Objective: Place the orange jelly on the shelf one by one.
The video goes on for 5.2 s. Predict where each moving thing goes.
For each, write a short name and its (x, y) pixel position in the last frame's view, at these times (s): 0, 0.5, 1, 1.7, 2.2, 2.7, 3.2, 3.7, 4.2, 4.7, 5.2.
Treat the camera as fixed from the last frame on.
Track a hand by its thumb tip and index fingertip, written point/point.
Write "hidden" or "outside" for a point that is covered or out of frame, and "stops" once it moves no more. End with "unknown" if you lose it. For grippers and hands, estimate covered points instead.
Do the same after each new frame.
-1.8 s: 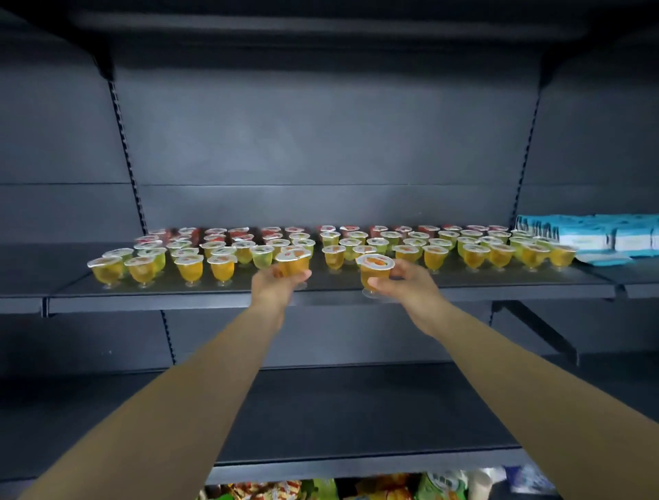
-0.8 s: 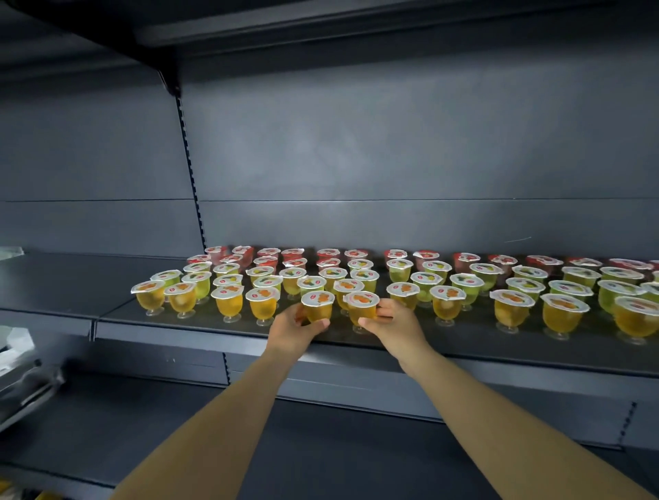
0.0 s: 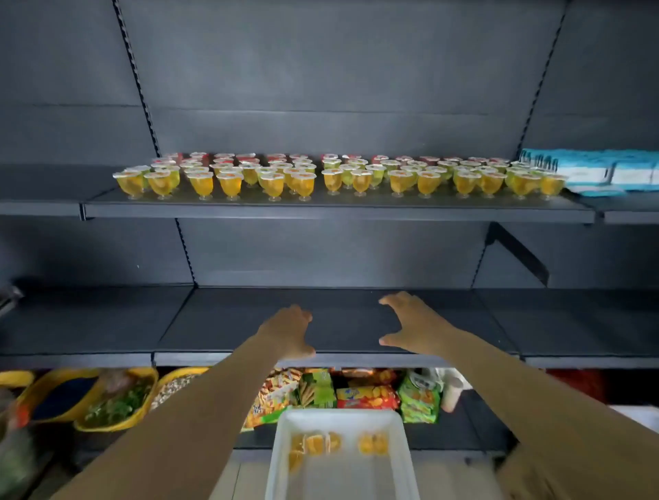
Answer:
orange jelly cup: (333, 441) (333, 441) (333, 441) (332, 467) (329, 489) (330, 468) (334, 386) (351, 206) (349, 180) (347, 185) (347, 187)
orange jelly cup: (380, 443) (380, 443) (380, 443) (378, 457) (381, 478) (366, 453) (374, 385) (408, 210) (383, 178) (368, 185) (368, 185)
left hand: (316, 347)/(312, 309) (328, 470)/(320, 437) (339, 452)/(328, 432) (332, 466)/(329, 458) (337, 488)/(325, 477) (332, 462)/(331, 464) (330, 382)/(335, 387) (365, 214)/(352, 202) (360, 183)/(347, 174) (357, 187)/(343, 185) (355, 197)/(338, 188)
right hand: (378, 338)/(379, 297) (399, 452)/(398, 417) (384, 448)/(383, 428) (380, 456)/(378, 450) (381, 476)/(383, 469) (367, 448)/(364, 450) (372, 395)/(368, 382) (405, 217)/(403, 206) (378, 181)/(384, 169) (377, 195)/(384, 187) (379, 199)/(388, 188)

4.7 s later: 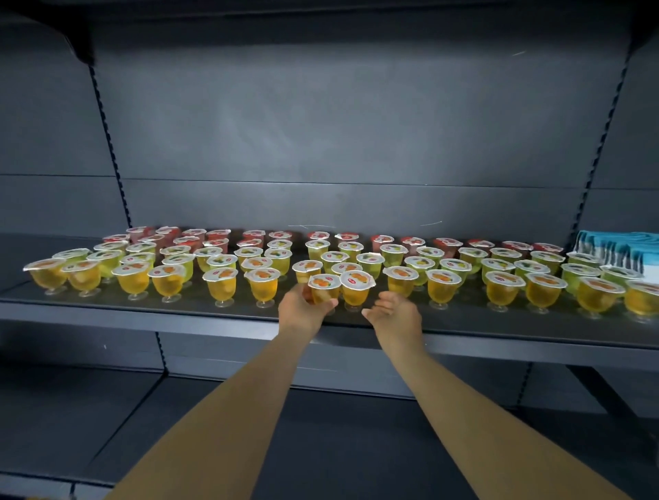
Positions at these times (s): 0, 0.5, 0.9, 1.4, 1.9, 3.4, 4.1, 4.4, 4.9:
orange jelly cup: outside outside outside outside outside outside (384, 377) (411, 301) (404, 296)
orange jelly cup: outside outside outside outside outside outside (468, 405) (482, 303) (457, 301)
left hand: (335, 297)/(319, 289) (330, 313)/(309, 295) (300, 437)/(305, 398) outside outside outside (400, 409)/(381, 366) (429, 316)/(402, 291) (418, 307)/(393, 292)
right hand: (365, 308)/(378, 293) (365, 318)/(382, 298) (358, 437)/(370, 384) outside outside outside (452, 436)/(460, 391) (470, 313)/(483, 289) (451, 308)/(456, 290)

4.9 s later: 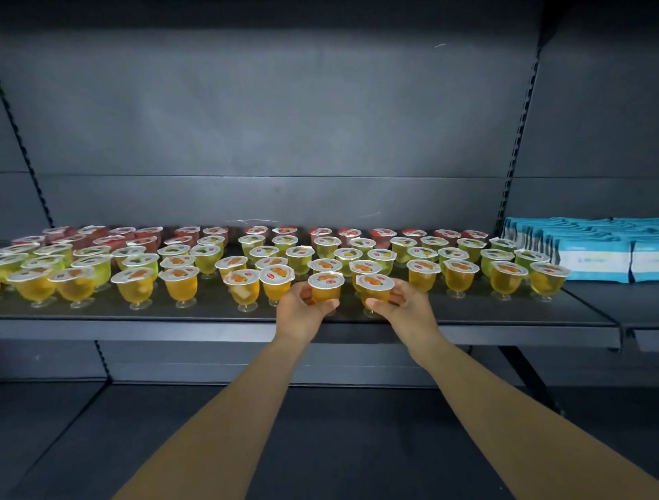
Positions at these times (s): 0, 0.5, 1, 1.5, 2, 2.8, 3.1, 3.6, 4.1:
left hand: (337, 299)/(316, 285) (332, 316)/(304, 292) (219, 465)/(235, 390) outside outside outside outside outside outside
right hand: (366, 298)/(374, 280) (378, 312)/(395, 285) (323, 434)/(342, 360) outside outside outside outside outside outside

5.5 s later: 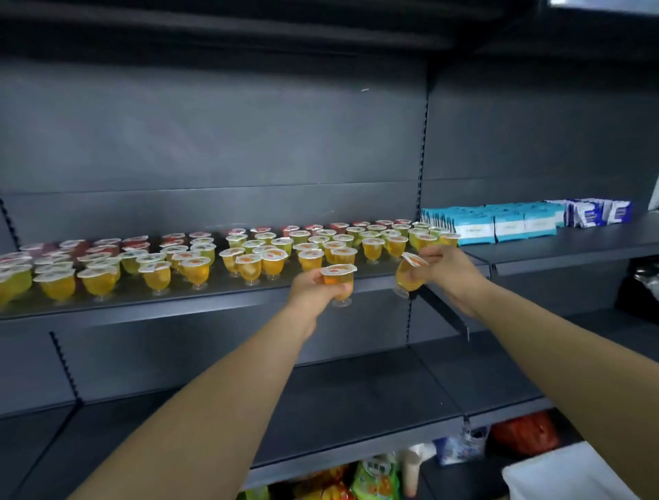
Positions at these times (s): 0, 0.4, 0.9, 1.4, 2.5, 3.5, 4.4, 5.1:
orange jelly cup: (339, 281) (381, 252) stops
orange jelly cup: (411, 273) (415, 244) (405, 253) stops
left hand: (351, 289)/(345, 273) (392, 255)/(378, 248) (387, 260)/(373, 253) (384, 259)/(377, 255) outside/(213, 485) outside outside outside
right hand: (402, 277)/(415, 254) (410, 250)/(416, 229) (398, 260)/(400, 247) (398, 260)/(403, 242) (293, 490)/(302, 434) outside outside outside

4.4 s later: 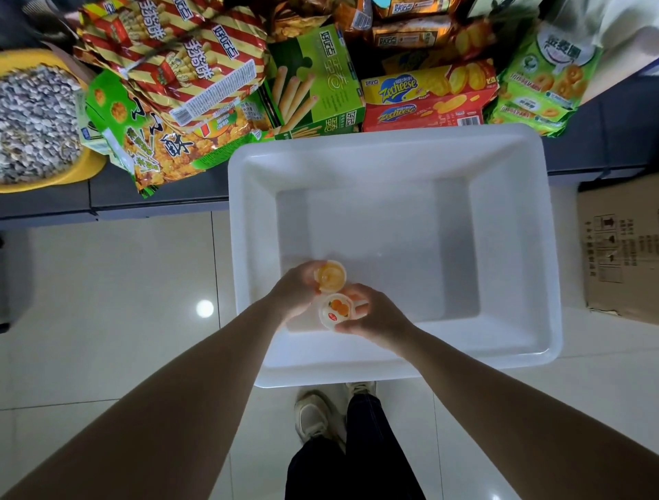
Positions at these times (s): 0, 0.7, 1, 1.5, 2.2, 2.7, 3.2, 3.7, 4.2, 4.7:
orange jelly cup: (329, 276) (332, 275) (337, 259) (332, 257) (537, 341) hidden hidden hidden hidden hidden
orange jelly cup: (337, 310) (344, 307) (370, 280) (444, 245) hidden hidden hidden hidden hidden hidden
left hand: (321, 284)/(332, 265) (333, 285)/(340, 258) (340, 255)/(333, 252) (320, 239)/(321, 243) (438, 271)/(435, 255) unknown
right hand: (333, 331)/(336, 297) (336, 321)/(335, 297) (374, 282)/(363, 280) (445, 228)/(433, 234) outside unknown

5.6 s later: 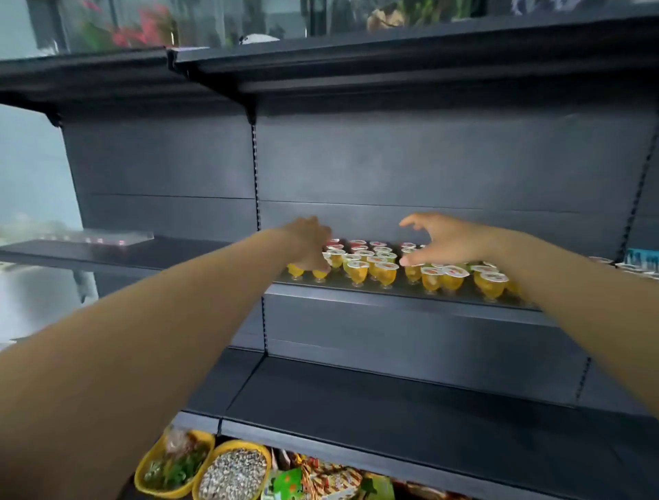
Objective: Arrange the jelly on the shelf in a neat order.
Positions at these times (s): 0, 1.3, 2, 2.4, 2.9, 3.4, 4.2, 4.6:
left hand: (332, 263)/(329, 232) (275, 231)/(263, 231) (272, 240)/(278, 233) (276, 238)/(279, 232) (276, 238)/(278, 232) (277, 235)/(279, 228) (312, 227)/(317, 220) (307, 243)/(318, 239)
right hand: (400, 260)/(397, 222) (282, 227)/(293, 223) (290, 241)/(293, 235) (292, 242)/(293, 234) (292, 241)/(292, 233) (293, 236)/(295, 229) (326, 225)/(331, 218) (327, 244)/(328, 235)

